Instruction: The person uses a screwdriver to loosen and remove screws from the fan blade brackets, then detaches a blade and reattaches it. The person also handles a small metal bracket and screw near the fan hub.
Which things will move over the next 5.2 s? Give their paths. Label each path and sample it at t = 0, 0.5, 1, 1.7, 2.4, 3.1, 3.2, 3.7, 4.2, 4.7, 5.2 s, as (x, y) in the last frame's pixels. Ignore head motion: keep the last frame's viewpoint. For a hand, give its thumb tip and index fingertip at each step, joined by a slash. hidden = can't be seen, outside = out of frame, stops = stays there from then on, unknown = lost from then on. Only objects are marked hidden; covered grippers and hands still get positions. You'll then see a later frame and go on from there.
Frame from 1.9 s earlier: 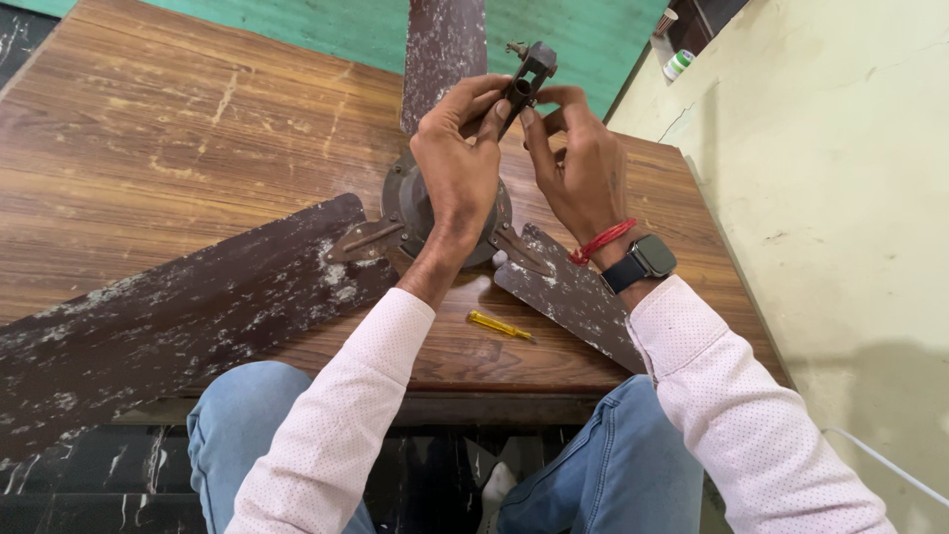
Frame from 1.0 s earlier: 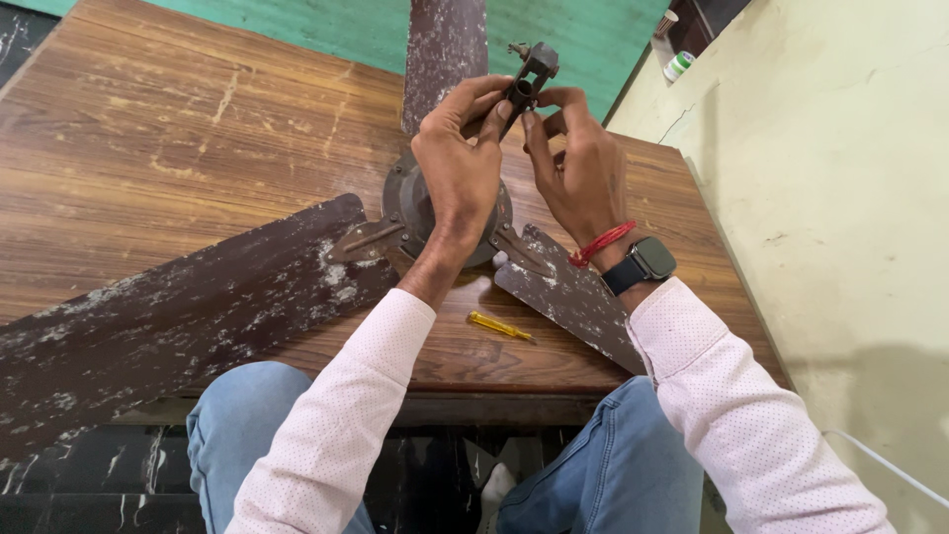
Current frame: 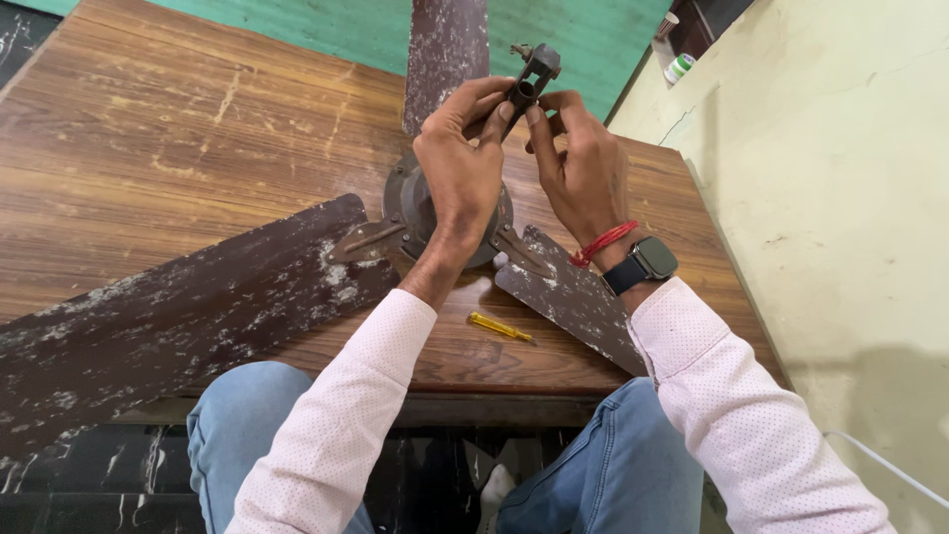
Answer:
left hand: (508, 106)/(508, 78) (508, 105)/(508, 77) (508, 104)/(507, 78) (507, 103)/(509, 78) (506, 101)/(507, 75) (508, 104)/(508, 77) (507, 103)/(509, 76) (508, 103)/(508, 76) (506, 99)/(509, 72) (502, 82)/(489, 58) (500, 79)/(491, 55)
right hand: (528, 108)/(534, 106) (529, 115)/(539, 102) (529, 110)/(535, 103) (530, 113)/(539, 102) (531, 112)/(538, 101) (531, 111)/(539, 100) (530, 112)/(539, 101) (529, 109)/(535, 101) (527, 110)/(532, 104) (527, 108)/(531, 108) (530, 105)/(526, 129)

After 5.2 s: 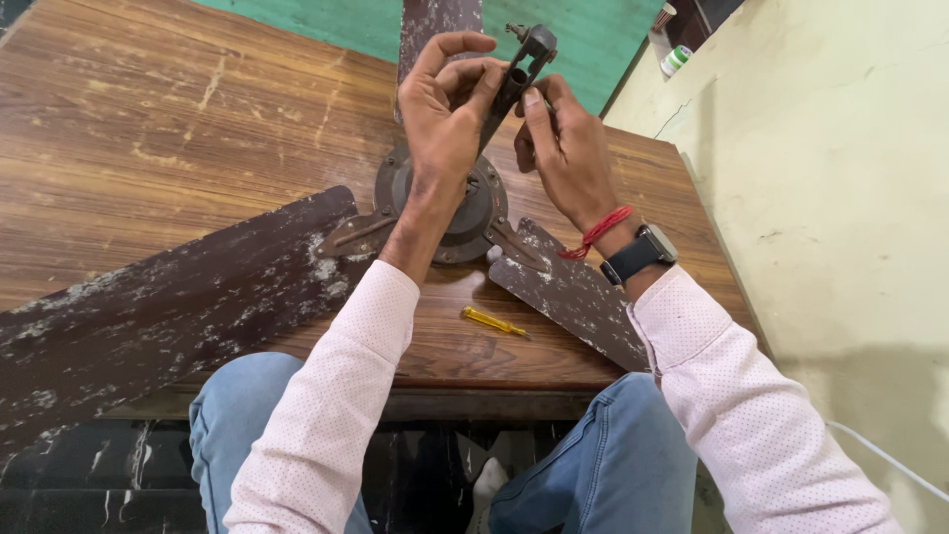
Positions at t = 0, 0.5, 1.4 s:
left hand: (499, 64)/(489, 39) (474, 93)/(493, 71) (475, 87)/(486, 74)
right hand: (530, 91)/(525, 116) (513, 114)/(523, 107) (517, 111)/(520, 117)

